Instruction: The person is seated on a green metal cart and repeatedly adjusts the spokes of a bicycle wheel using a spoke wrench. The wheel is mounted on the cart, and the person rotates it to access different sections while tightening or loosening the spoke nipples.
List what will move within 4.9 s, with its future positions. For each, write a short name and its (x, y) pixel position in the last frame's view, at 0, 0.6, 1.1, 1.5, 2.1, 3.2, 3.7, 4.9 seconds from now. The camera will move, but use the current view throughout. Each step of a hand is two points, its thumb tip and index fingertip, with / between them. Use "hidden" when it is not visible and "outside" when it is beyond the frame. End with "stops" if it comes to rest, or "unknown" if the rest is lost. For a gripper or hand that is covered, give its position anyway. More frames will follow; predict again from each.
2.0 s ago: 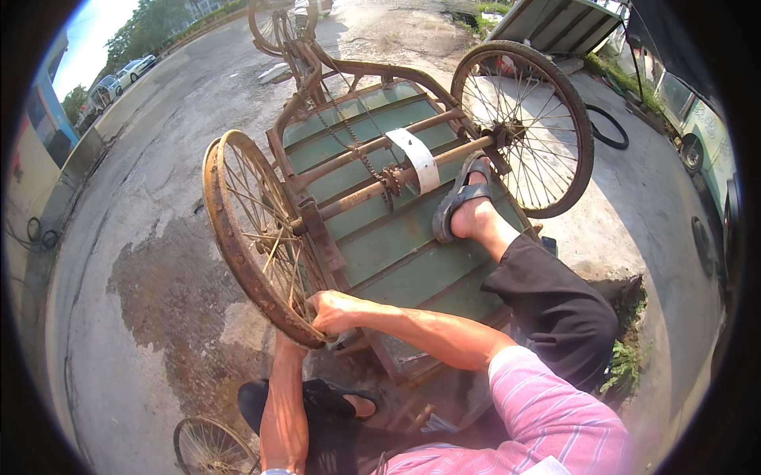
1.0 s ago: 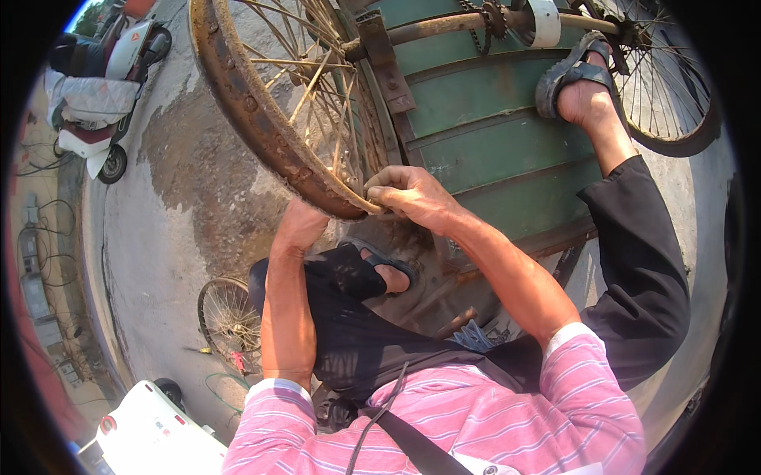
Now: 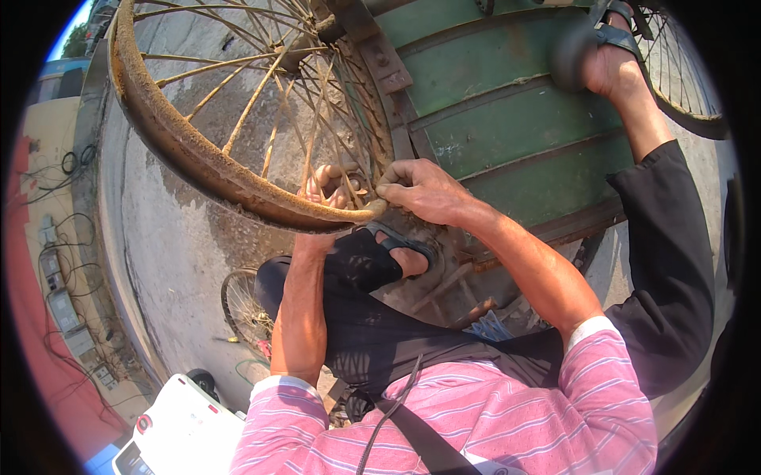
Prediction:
rusty spoked wheel without tire: (262, 83) (263, 82) (261, 76) (262, 73) (262, 75) (294, 54) (306, 50) (301, 50)
left hand: (345, 183)/(344, 168) (333, 189)/(353, 163) (322, 176)/(351, 166) (346, 189)/(355, 167) (372, 190)/(361, 181) (372, 194)/(369, 176) (367, 186)/(370, 171) (366, 176)/(376, 183)
right hand: (382, 191)/(387, 193) (380, 179)/(383, 182) (364, 168)/(369, 172) (358, 173)/(370, 175) (357, 173)/(370, 173) (355, 175)/(385, 168) (365, 169)/(397, 167) (360, 167)/(378, 158)

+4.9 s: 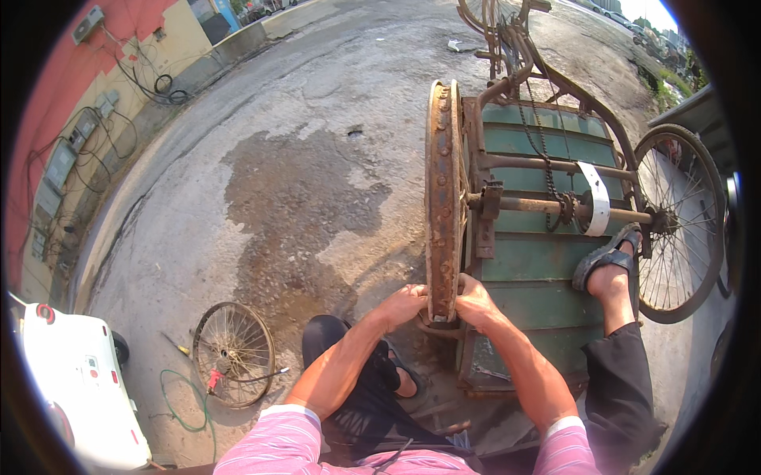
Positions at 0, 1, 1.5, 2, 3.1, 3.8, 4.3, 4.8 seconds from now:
rusty spoked wheel without tire: (447, 201) (443, 202) (444, 203) (443, 202) (440, 199) (439, 199) (438, 197) (431, 203)
left hand: (438, 298)/(438, 306) (443, 299)/(445, 300) (440, 297)/(445, 291) (438, 304)/(446, 293) (429, 296)/(439, 295) (432, 301)/(431, 296) (435, 299)/(435, 297) (432, 300)/(432, 292)
right hand: (439, 291)/(447, 292) (443, 294)/(445, 297) (443, 288)/(443, 301) (441, 290)/(455, 306) (440, 295)/(440, 300) stops

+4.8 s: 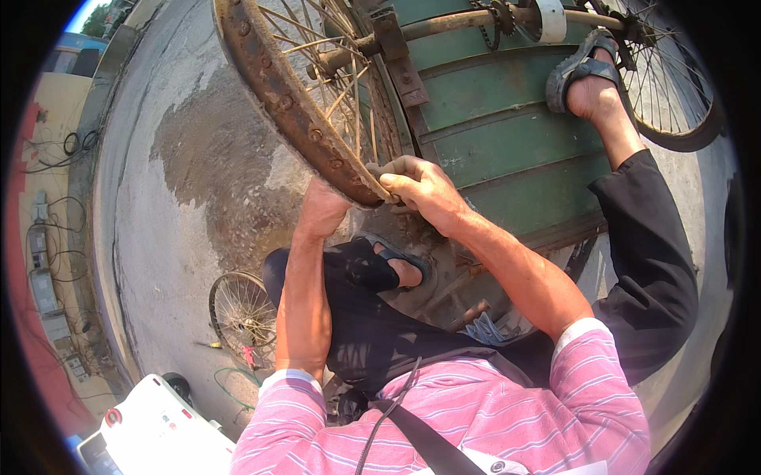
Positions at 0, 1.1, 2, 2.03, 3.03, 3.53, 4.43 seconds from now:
left hand: (369, 183)/(367, 173) (363, 183)/(368, 173) (367, 183)/(361, 174) (368, 183)/(362, 174) (374, 180)/(376, 167) (372, 183)/(373, 166) (329, 127)/(356, 129)

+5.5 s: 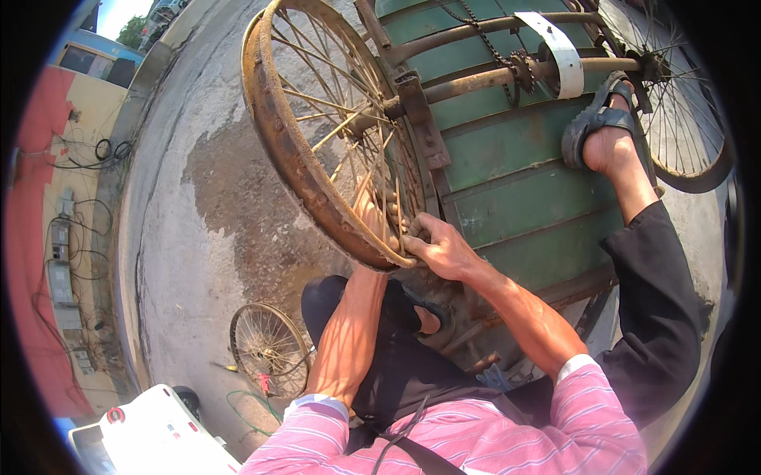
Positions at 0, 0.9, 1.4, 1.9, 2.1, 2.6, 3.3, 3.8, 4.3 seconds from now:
rusty spoked wheel without tire: (335, 131) (346, 129) (346, 129) (354, 126) stops
left hand: (366, 186)/(387, 191) (372, 190)/(398, 193) (377, 205)/(386, 211) (401, 239)/(402, 232) (404, 238)/(403, 232) (389, 232)/(405, 227) (396, 232)/(404, 233) (398, 238)/(406, 240) (393, 231)/(395, 230)
right hand: (407, 238)/(414, 241) (412, 239)/(414, 243) (410, 243)/(409, 244) (416, 243)/(417, 243) (411, 246)/(415, 246) (400, 245)/(413, 224) (402, 247)/(407, 223) (412, 242)/(412, 226) (409, 240)/(404, 232)

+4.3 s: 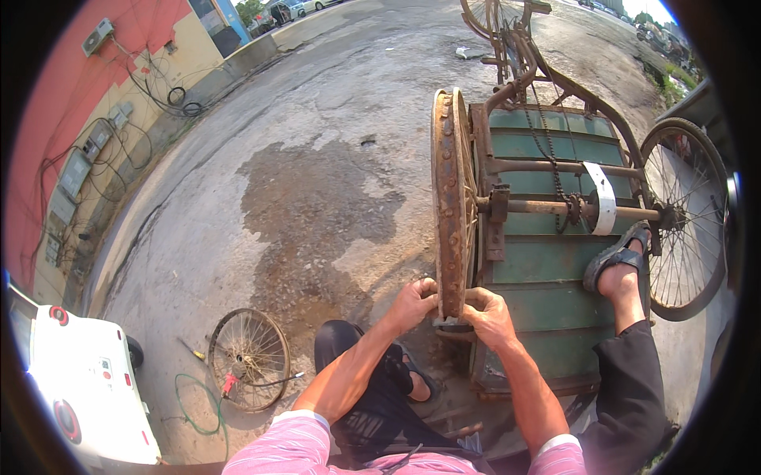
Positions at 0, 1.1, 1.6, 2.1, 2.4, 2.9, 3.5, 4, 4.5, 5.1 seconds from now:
rusty spoked wheel without tire: (453, 204) (453, 206) (453, 205) (452, 204) (454, 205) (453, 205) (451, 206) (441, 207) (435, 206) (433, 206)
left hand: (444, 296)/(443, 296) (442, 301)/(450, 298) (455, 296)/(459, 294) (452, 293)/(452, 297) (452, 301)/(457, 300) (455, 301)/(455, 298) (453, 309)/(450, 302) (443, 303)/(442, 301) (432, 312)/(435, 309) (441, 313)/(439, 316)
right hand: (458, 305)/(455, 298) (457, 307)/(459, 305) (457, 305)/(454, 302) (457, 304)/(455, 305) (457, 304)/(455, 305) (456, 304)/(455, 306) (455, 306)/(459, 289) (459, 302)/(457, 293) (458, 305)/(460, 295) (473, 301)/(469, 289)

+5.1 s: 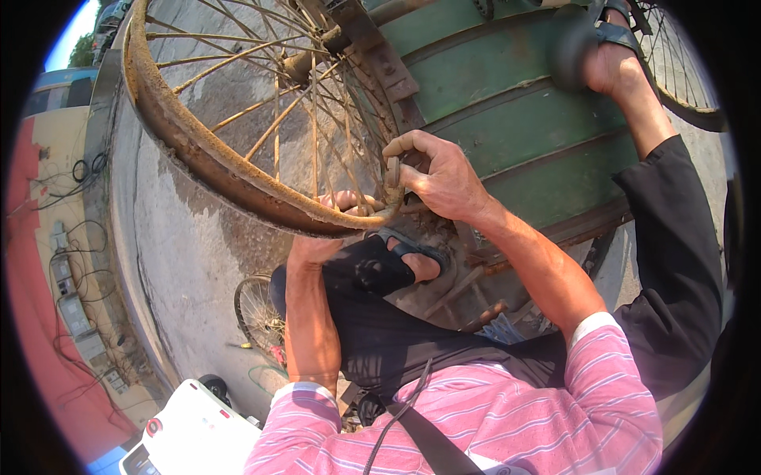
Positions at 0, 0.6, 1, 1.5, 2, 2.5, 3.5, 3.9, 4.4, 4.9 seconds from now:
rusty spoked wheel without tire: (268, 89) (264, 93) (263, 94) (264, 93) (270, 89) (292, 71) (298, 66) (288, 68) (291, 69) (296, 68)
left hand: (369, 207)/(373, 209) (366, 212)/(366, 209) (366, 210)/(364, 211) (366, 217)/(365, 207) (366, 213)/(368, 208) (371, 206)/(371, 195) (390, 135)/(392, 133) (372, 135)/(379, 143) (339, 150)/(348, 150) (338, 155)/(342, 145)
right hand: (401, 172)/(388, 157) (391, 185)/(376, 169) (395, 184)/(377, 168) (381, 182)/(368, 172) (370, 185)/(368, 185) (373, 184)/(391, 173) (384, 180)/(402, 182) (378, 196)/(389, 190) (356, 189)/(343, 176) (354, 197)/(380, 177)

